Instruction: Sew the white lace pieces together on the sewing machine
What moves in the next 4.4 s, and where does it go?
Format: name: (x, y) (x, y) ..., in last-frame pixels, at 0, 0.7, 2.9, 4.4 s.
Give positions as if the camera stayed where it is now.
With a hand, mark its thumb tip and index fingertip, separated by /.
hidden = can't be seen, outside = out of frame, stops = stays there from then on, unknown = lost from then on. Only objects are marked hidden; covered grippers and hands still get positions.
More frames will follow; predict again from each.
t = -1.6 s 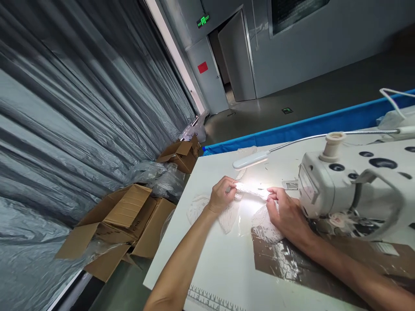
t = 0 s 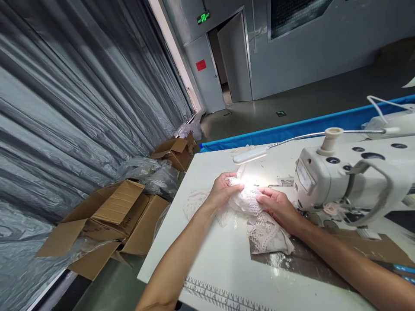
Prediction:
bunch of sewn white lace: (258, 218) (258, 221) (271, 233) (270, 234)
red and yellow handled scissors: hidden hidden outside (326, 258)
left hand: (247, 187)/(237, 176) (251, 189)/(240, 177) (279, 205)/(267, 189) (274, 208)/(264, 191)
right hand: (255, 201)/(248, 193) (251, 204)/(250, 204) outside/(346, 277) (299, 253)/(311, 275)

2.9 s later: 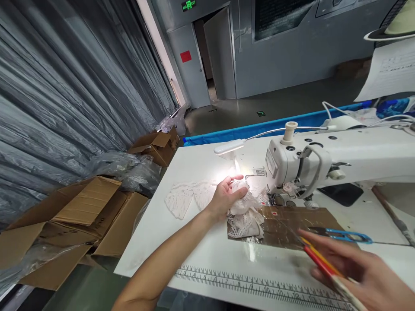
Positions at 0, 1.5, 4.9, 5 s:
red and yellow handled scissors: (321, 262) (292, 227) hidden hidden
left hand: (251, 190)/(243, 178) (248, 193)/(241, 180) (192, 195)/(194, 195) (210, 202)/(211, 201)
right hand: (312, 273)/(298, 242) (265, 226)/(273, 243) unknown

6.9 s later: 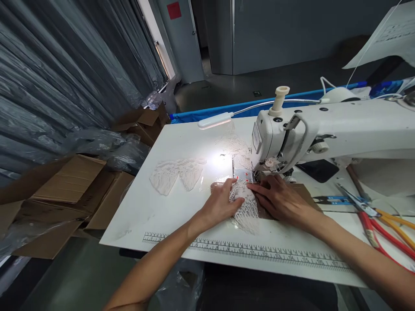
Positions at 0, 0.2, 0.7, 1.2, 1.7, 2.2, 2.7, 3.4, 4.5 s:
triangular white lace piece: (245, 206) (245, 206) (241, 204) (240, 205) (240, 205) (240, 207) (240, 206) (242, 219) (246, 220)
left hand: (243, 201)/(238, 182) (243, 197)/(235, 179) (240, 191)/(229, 177) (240, 192)/(229, 177) (239, 193)/(229, 178) (233, 188)/(233, 183) (232, 189)/(232, 183) (247, 200)/(241, 200) (256, 204)/(253, 177)
right hand: (259, 197)/(247, 187) (261, 196)/(250, 186) (262, 200)/(249, 189) (266, 203)/(251, 191) (266, 212)/(249, 203) (266, 213)/(250, 204) (265, 203)/(249, 193) (260, 205)/(249, 185) (257, 197)/(250, 184)

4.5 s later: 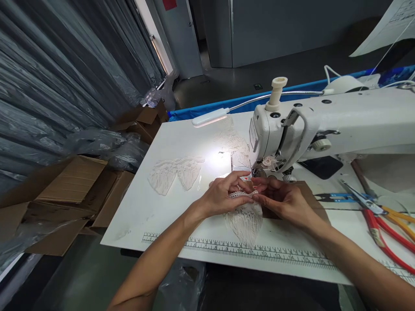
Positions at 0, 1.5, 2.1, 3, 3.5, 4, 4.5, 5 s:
triangular white lace piece: (245, 219) (246, 215) (239, 203) (246, 201) (247, 198) stops
left hand: (255, 204)/(252, 176) (252, 194)/(248, 175) (246, 178)/(247, 169) (247, 188)/(251, 180) (251, 190)/(253, 181) stops
right hand: (256, 197)/(249, 182) (260, 193)/(252, 185) (263, 210)/(249, 202) (267, 205)/(252, 194) (268, 203)/(253, 193) (267, 204)/(254, 193) (271, 192)/(259, 191) (270, 195)/(257, 187)

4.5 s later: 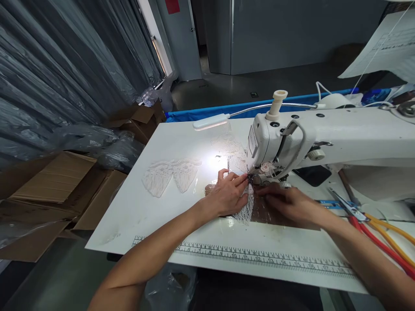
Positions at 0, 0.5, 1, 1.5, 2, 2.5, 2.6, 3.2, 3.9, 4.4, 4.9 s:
triangular white lace piece: (244, 200) (244, 201) (244, 199) (243, 197) (242, 192) (243, 191) (244, 191) (245, 195) stops
left hand: (248, 196)/(250, 184) (248, 195)/(250, 185) (248, 193)/(249, 182) (243, 191)/(245, 182) (242, 212)/(242, 213) (242, 207)/(246, 199) (244, 207)/(246, 202) (240, 199)/(250, 194) (238, 201)/(249, 201) (240, 202)/(248, 200) (241, 203)/(248, 202)
right hand: (266, 197)/(254, 196) (265, 200)/(252, 191) (264, 198)/(252, 189) (274, 192)/(263, 191) (264, 223)/(247, 214) (264, 222)/(247, 209) (264, 223)/(246, 210) (263, 217)/(249, 210) (263, 196)/(250, 192) stops

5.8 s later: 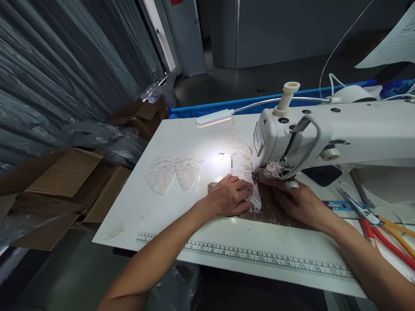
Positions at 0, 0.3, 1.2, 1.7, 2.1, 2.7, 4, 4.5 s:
triangular white lace piece: (249, 187) (249, 185) (248, 184) (247, 184) (246, 184) (246, 180) (240, 169) (239, 164)
left hand: (252, 203)/(252, 195) (254, 202)/(252, 196) (253, 205)/(250, 206) (254, 207)/(251, 208) (251, 215)/(249, 211) (249, 215)/(249, 207) (252, 206)/(252, 190) (255, 205)/(251, 185)
right hand: (276, 191)/(263, 185) (280, 188)/(272, 192) (271, 196)/(257, 187) (269, 199)/(254, 189) (268, 202)/(253, 194) (269, 199)/(255, 191) (269, 198)/(254, 188) (269, 196)/(257, 186)

